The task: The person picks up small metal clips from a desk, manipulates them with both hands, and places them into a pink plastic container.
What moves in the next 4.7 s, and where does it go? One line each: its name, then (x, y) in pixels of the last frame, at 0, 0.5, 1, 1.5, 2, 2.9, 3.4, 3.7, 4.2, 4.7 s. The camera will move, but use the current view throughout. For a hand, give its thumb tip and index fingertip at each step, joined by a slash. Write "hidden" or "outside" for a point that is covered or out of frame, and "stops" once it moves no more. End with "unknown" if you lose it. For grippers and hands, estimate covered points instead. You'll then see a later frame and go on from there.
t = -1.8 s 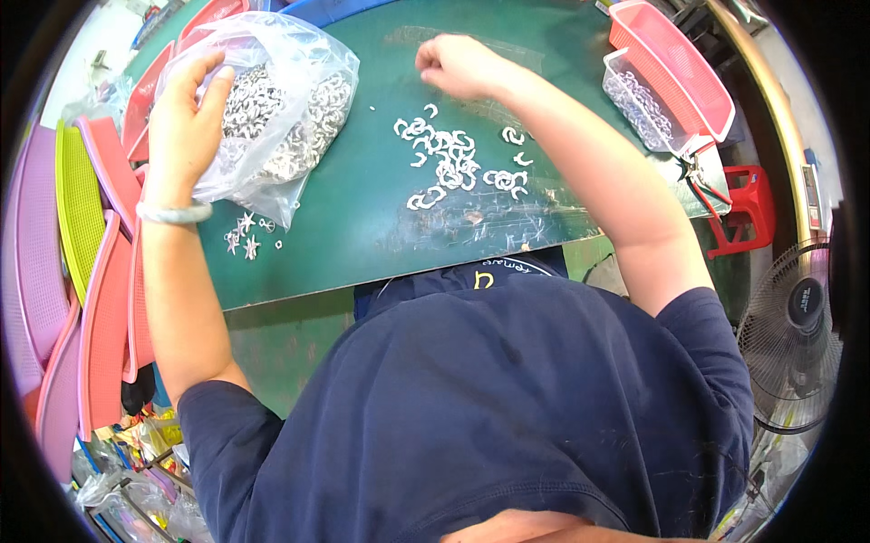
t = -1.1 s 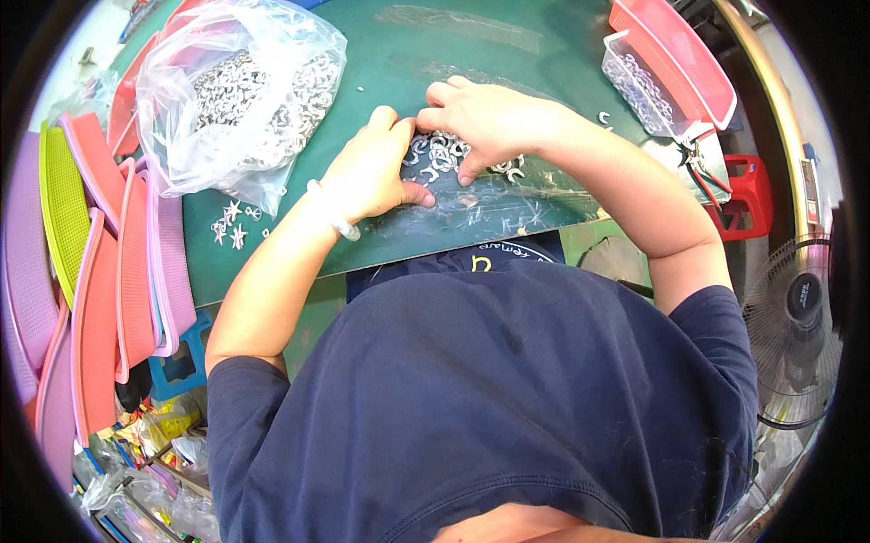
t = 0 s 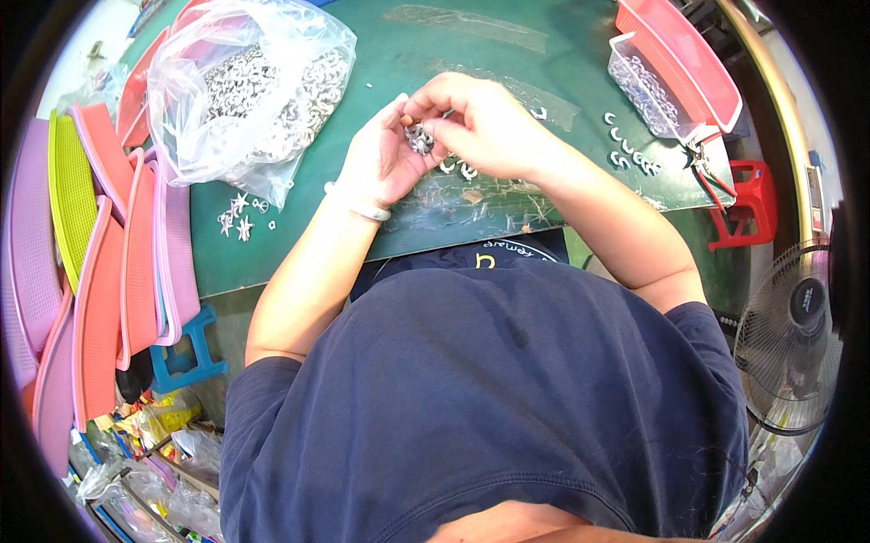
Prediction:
bunch of small C-shaped metal clips: (419, 138) (439, 145) (433, 149) (427, 146) (432, 143) (431, 149) (430, 153) (432, 155) (433, 166) (438, 173)
left hand: (404, 94)/(432, 100) (405, 111)/(445, 112) (399, 115)/(443, 114) (402, 118)/(441, 111) (408, 117)/(443, 108) (413, 121)/(447, 107) (410, 125)/(447, 111) (413, 124)/(450, 110) (426, 129)/(451, 122) (431, 127)/(459, 138)
right hand: (431, 124)/(414, 111) (461, 118)/(448, 103) (468, 112)/(465, 109) (456, 146)/(455, 131) (472, 120)/(470, 118) (492, 107)/(485, 101) (470, 123)/(459, 121) (483, 112)/(474, 112) (460, 140)/(449, 130) (460, 126)/(448, 133)

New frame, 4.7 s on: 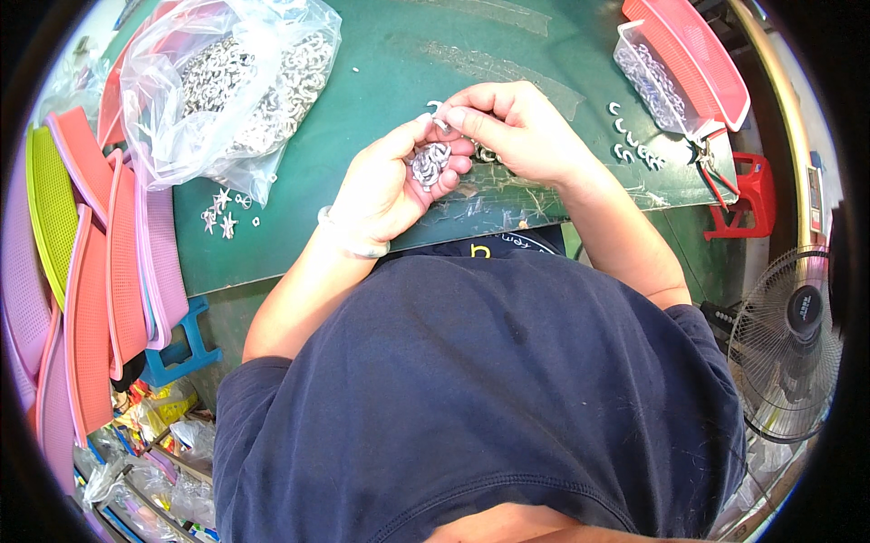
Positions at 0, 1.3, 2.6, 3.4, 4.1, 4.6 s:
left hand: (422, 116)/(453, 128) (424, 125)/(457, 122) (435, 141)/(462, 126) (446, 130)/(451, 131) (445, 135)/(451, 122) (453, 130)/(462, 119)
right hand: (454, 115)/(440, 123) (467, 142)/(450, 130) (463, 149)/(458, 141) (470, 137)/(460, 123) (472, 135)/(464, 124) (480, 136)/(474, 127)

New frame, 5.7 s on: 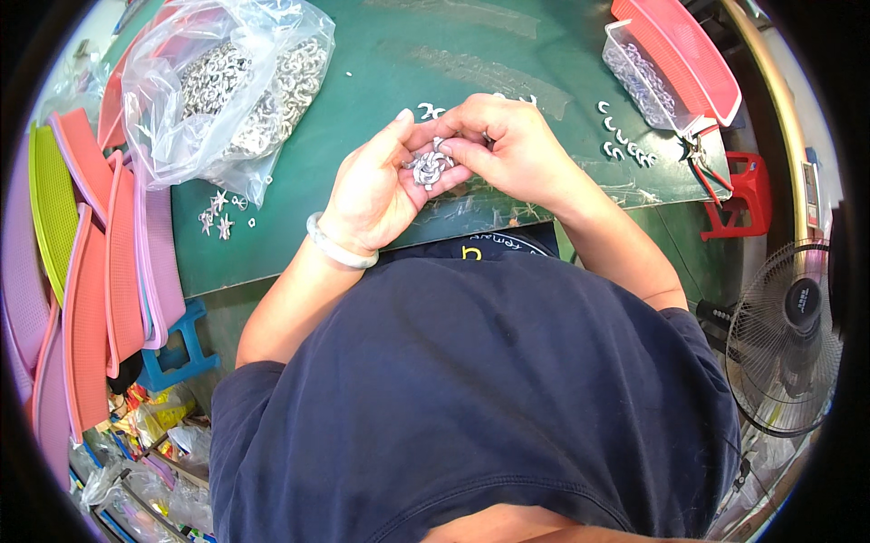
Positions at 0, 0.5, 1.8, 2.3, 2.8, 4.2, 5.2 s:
bunch of small C-shaped metal clips: (430, 167) (430, 166) (404, 158) (405, 153) (412, 147) (405, 159) (409, 161)
left hand: (404, 113)/(454, 124) (420, 119)/(453, 119) (404, 140)/(424, 115) (404, 143)/(422, 105) (415, 157)/(421, 101) (398, 120)/(428, 115) (406, 132)/(431, 113)
right hand: (451, 145)/(444, 129) (469, 136)/(459, 130) (480, 97)/(479, 88) (485, 57)/(479, 64) (436, 141)/(421, 128) (445, 119)/(443, 114) (429, 160)/(422, 147)

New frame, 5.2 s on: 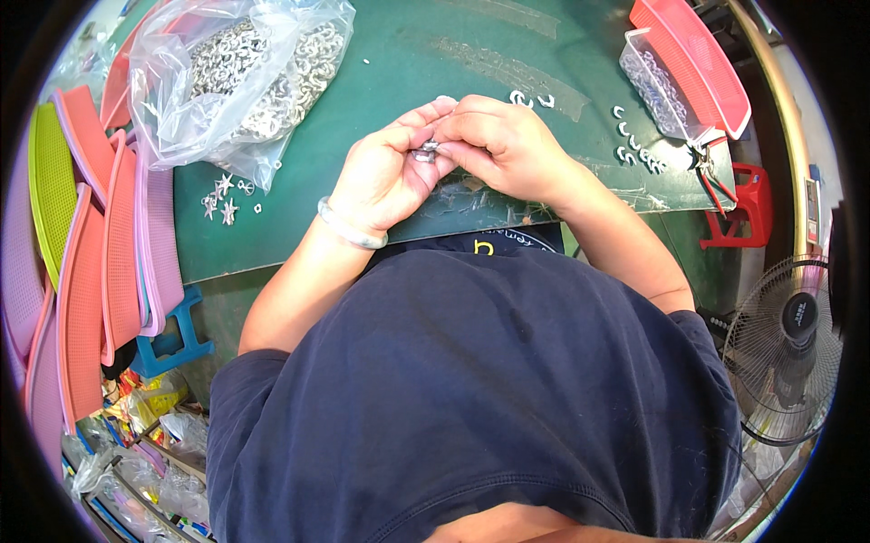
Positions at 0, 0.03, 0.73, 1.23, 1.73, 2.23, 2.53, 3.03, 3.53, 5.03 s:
bunch of small C-shaped metal clips: (426, 152) (426, 152) (430, 159) (450, 150) (492, 132) (499, 120) (475, 124) (463, 128) (459, 137) (451, 138)
left hand: (424, 122)/(450, 105) (425, 120)/(450, 106) (434, 116)/(453, 125) (466, 103)/(481, 117) (505, 97)/(525, 105) (486, 79)/(530, 80) (459, 76)/(507, 82) (453, 100)/(485, 88) (454, 105)/(478, 90) (447, 113)/(465, 88)
right hand: (448, 153)/(441, 139) (448, 152)/(443, 139) (464, 142)/(464, 129) (492, 136)/(495, 120) (573, 99)/(576, 89) (584, 100)/(572, 87) (498, 135)/(486, 115) (486, 122)/(480, 113) (478, 121)/(471, 112) (476, 137)/(467, 127)

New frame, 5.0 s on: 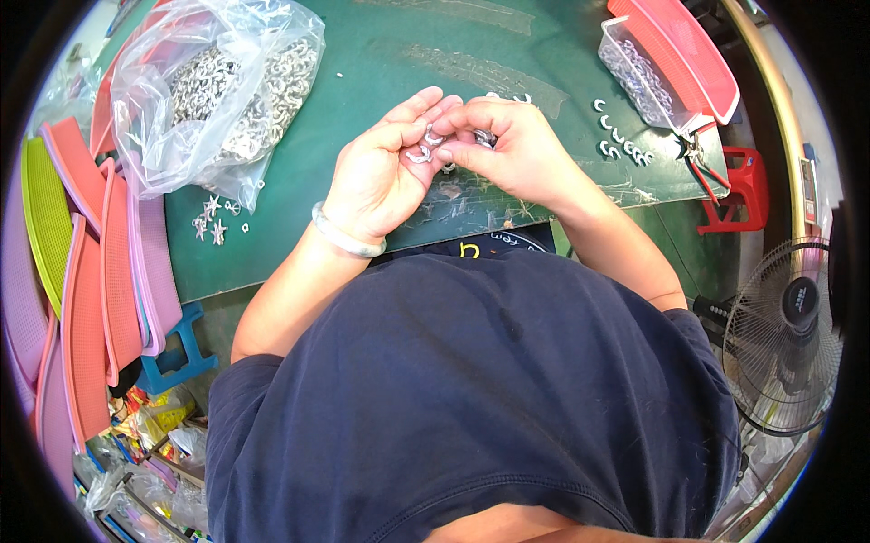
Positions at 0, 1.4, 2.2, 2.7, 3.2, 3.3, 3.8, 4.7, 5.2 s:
bunch of small C-shaped metal clips: (426, 147) (422, 166) (507, 144) (476, 159) (477, 153) (469, 134) (473, 140) (472, 92) (470, 64)
single C-shaped metal clip: hidden hidden (418, 123) (423, 131) (416, 132) (420, 133) (429, 119) (645, 49) hidden
left hand: (419, 122)/(437, 95) (432, 113)/(452, 122) (423, 130)/(448, 85) (417, 130)/(457, 91) (402, 112)/(428, 70) (409, 114)/(425, 68) (410, 113)/(428, 118) (439, 103)/(466, 114) (416, 48)/(469, 49)
right hand: (449, 145)/(439, 135) (463, 137)/(457, 128) (470, 151)/(460, 135) (440, 161)/(429, 145) (444, 137)/(438, 137) (432, 138)/(426, 140) (440, 137)/(438, 126) (646, 53)/(642, 49) (443, 62)/(436, 50)

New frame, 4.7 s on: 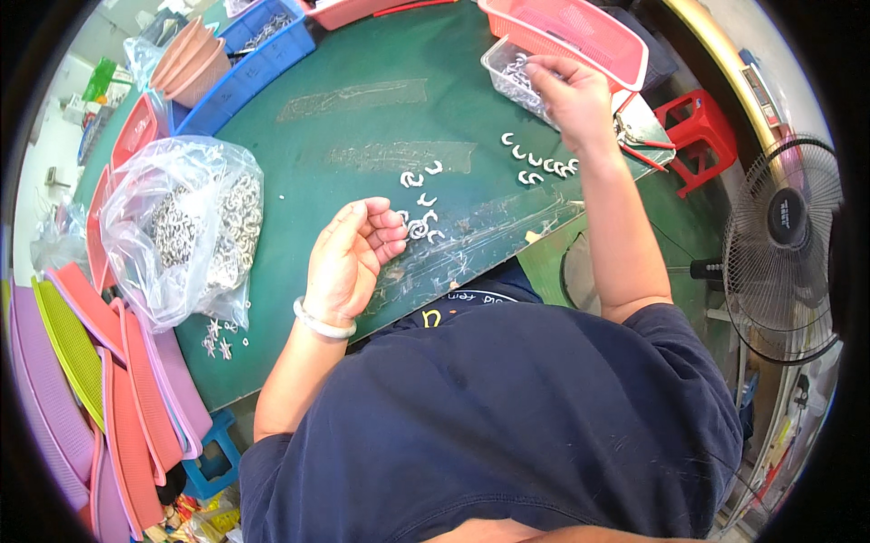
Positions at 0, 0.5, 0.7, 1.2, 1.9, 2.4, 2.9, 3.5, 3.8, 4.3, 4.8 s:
bunch of small C-shaped metal clips: (375, 190) (365, 168) (272, 204) hidden hidden hidden hidden hidden hidden hidden hidden
pile of small C-shaped metal clips: (421, 224) (421, 224) (421, 224) (421, 224) (390, 228) (383, 223) (363, 217) (350, 237) (352, 247) stops
left hand: (359, 204)/(385, 204) (325, 164)/(364, 150) (246, 183)/(258, 165) (121, 231)/(131, 211) (384, 247)/(371, 206) (379, 235)/(372, 214) (325, 200)/(356, 191) (313, 215)/(349, 197) (330, 221)/(356, 214) (321, 216)/(370, 203) (318, 218)/(360, 209)
right hand: (526, 70)/(523, 67) (343, 174)/(335, 166) (251, 225)/(236, 208) (380, 177)/(345, 142) (411, 235)/(383, 201) (392, 229)/(382, 209) (364, 223)/(348, 205) (370, 206)/(351, 198) (364, 220)/(351, 211) (363, 182)/(359, 186) (350, 246)/(349, 233)

